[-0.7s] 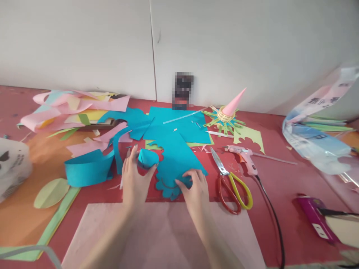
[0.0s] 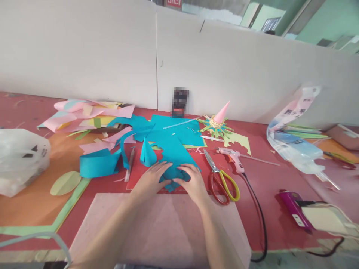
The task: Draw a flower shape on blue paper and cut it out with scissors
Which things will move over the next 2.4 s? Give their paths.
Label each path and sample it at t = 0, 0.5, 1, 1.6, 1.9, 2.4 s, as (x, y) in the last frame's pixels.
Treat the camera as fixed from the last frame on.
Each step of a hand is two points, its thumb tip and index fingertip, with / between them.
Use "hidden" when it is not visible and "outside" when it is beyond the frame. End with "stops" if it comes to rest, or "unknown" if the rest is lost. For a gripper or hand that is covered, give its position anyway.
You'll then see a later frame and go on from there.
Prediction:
blue paper flower cutout: (172, 177) (175, 177) (176, 179) (176, 172) (175, 170) (172, 166)
left hand: (170, 179)/(174, 164) (168, 173)/(171, 172) (168, 174)/(176, 166) (166, 165)/(167, 158) (175, 170)/(172, 167) (162, 163)/(166, 162)
right hand: (175, 178)/(177, 168) (184, 169)/(183, 166) (186, 169)/(186, 171) (187, 169)/(186, 166) (181, 172)/(182, 174) (181, 172)/(183, 172)

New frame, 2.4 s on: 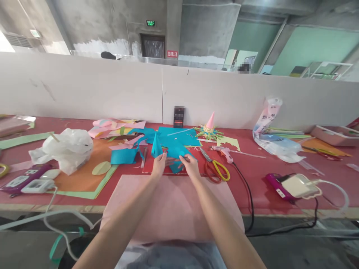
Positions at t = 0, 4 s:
blue paper flower cutout: (175, 153) (178, 141)
left hand: (168, 151)/(171, 153) (181, 137)/(179, 143)

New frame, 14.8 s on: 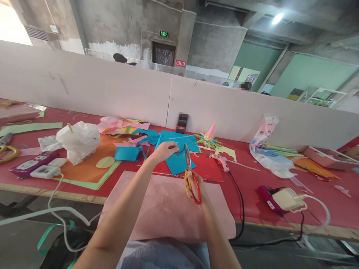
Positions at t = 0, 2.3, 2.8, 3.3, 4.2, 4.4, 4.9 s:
blue paper flower cutout: (179, 149) (174, 158) (181, 165) (179, 166) stops
scissors with red and yellow handles: (190, 176) hidden (209, 171) (209, 171) (212, 174) stops
left hand: (181, 147)/(177, 152) (171, 154)/(173, 154) (182, 168)/(182, 166) (176, 165)/(178, 166) (177, 160)/(177, 160) (177, 160)/(177, 160) (176, 160)/(175, 158)

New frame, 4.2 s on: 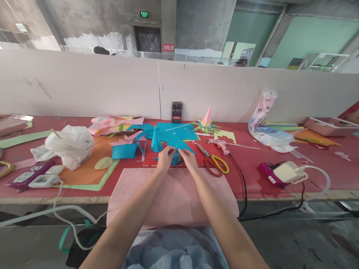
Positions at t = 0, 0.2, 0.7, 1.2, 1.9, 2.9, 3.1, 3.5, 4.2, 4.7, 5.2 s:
left hand: (174, 150)/(175, 150) (174, 150)/(175, 150) (174, 150)/(173, 149) (174, 149)/(172, 145) (174, 149)/(172, 144) (173, 148)/(171, 143) (175, 148)/(172, 141) (177, 149)/(174, 143) (170, 145)/(170, 144) (170, 146)/(170, 142) (172, 147)/(172, 145)
right hand: (179, 149)/(178, 154) (179, 151)/(179, 155) (179, 152)/(180, 156) (178, 151)/(179, 155) (180, 150)/(180, 152) (179, 150)/(179, 151) (187, 145)/(181, 148) (187, 146)/(185, 149) (181, 149)/(179, 152) (183, 149)/(181, 152) (184, 148)/(183, 152)

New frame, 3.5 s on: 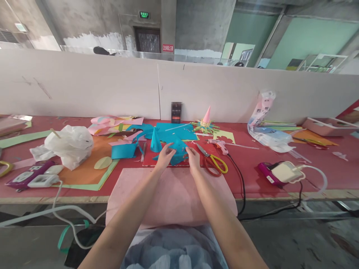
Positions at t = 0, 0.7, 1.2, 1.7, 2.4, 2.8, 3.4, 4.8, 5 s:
blue paper flower cutout: (178, 149) (174, 152) (175, 154) (175, 155) (175, 153) (175, 153) (175, 154) (176, 157) (176, 157)
left hand: (176, 149)/(173, 143) (169, 145)/(169, 144) (169, 146)/(169, 142) (171, 147)/(171, 145) (171, 147)/(172, 141) (173, 147)/(169, 142) (171, 147)/(168, 140) (176, 149)/(174, 153) (177, 150)/(175, 152)

